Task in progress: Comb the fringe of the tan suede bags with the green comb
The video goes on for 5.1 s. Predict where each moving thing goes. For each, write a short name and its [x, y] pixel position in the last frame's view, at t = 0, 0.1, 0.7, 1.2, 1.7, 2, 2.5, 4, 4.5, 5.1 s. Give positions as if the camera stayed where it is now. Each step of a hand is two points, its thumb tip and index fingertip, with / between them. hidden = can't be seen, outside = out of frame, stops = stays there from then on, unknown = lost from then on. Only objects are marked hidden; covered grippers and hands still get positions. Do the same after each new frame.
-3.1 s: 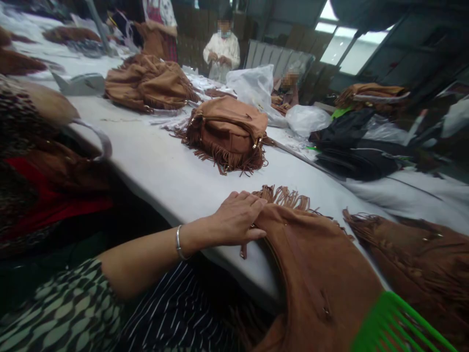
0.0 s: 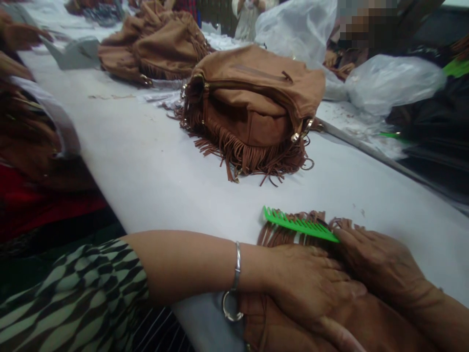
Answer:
green wide-tooth comb: [302, 226] [303, 219] [312, 234] [321, 249] [318, 183] [318, 179] [414, 280] outside [407, 268] [401, 302]
tan suede fringed bag: [330, 313] [329, 309] [344, 308] [353, 327] [365, 320] [347, 316] outside outside outside outside
left hand: outside/[362, 292] outside/[363, 290] outside/[357, 303] outside/[376, 299] outside/[357, 289] [365, 323]/[349, 270] outside outside outside outside

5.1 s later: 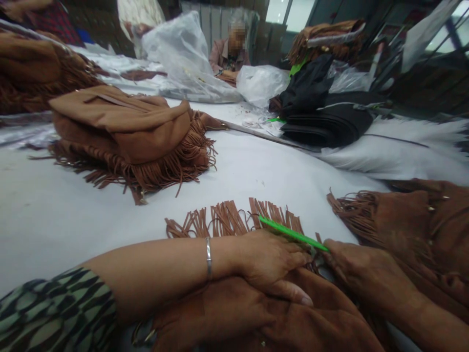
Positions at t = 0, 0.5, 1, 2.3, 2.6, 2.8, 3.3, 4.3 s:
green wide-tooth comb: [293, 235] [292, 173] hidden [350, 267] [354, 228] [371, 231] [315, 323] [340, 206]
tan suede fringed bag: [264, 308] [262, 304] [248, 288] outside outside outside outside outside
left hand: [313, 309]/[315, 257] [309, 302]/[313, 257] [308, 299]/[306, 268] [357, 309]/[352, 275] [356, 340]/[309, 303] [327, 331]/[287, 298] [278, 327]/[259, 299] outside
right hand: [327, 247]/[329, 253] [306, 183]/[314, 191] unknown

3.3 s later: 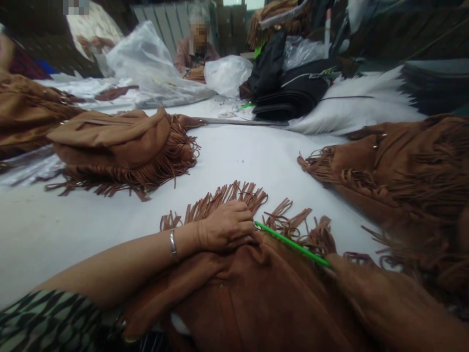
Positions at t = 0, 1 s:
green wide-tooth comb: [292, 243] [300, 161]
tan suede fringed bag: [253, 288] [245, 268]
left hand: [257, 242]/[247, 235] [282, 269]/[296, 255]
right hand: [345, 275]/[323, 267] [316, 182]/[322, 187]

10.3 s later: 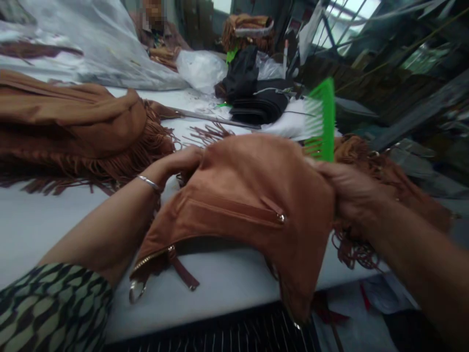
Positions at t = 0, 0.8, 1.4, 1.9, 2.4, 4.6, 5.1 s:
green wide-tooth comb: [322, 122] [262, 178] [243, 196] [251, 149] [216, 192] [245, 155] [232, 175]
tan suede fringed bag: [245, 200] [229, 257] [223, 246] [221, 242] [212, 246] [221, 240] [221, 240]
left hand: [209, 159]/[204, 163] [259, 220]/[253, 204] [251, 231]/[248, 201] [250, 228]/[248, 199] [248, 229]/[245, 199] [252, 227]/[244, 203] [251, 227]/[241, 204]

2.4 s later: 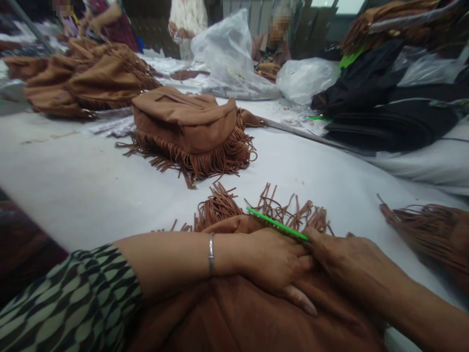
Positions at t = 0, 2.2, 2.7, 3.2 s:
green wide-tooth comb: [278, 225] [336, 192] [306, 212] [283, 215]
tan suede fringed bag: [253, 298] [268, 300] [267, 299] [265, 295]
left hand: [318, 320]/[321, 260] [327, 324]/[317, 265] [325, 322]/[311, 262] [325, 320]/[312, 259]
right hand: [317, 254]/[308, 251] [361, 207]/[360, 215] [339, 241]/[335, 240] [312, 232]/[308, 231]

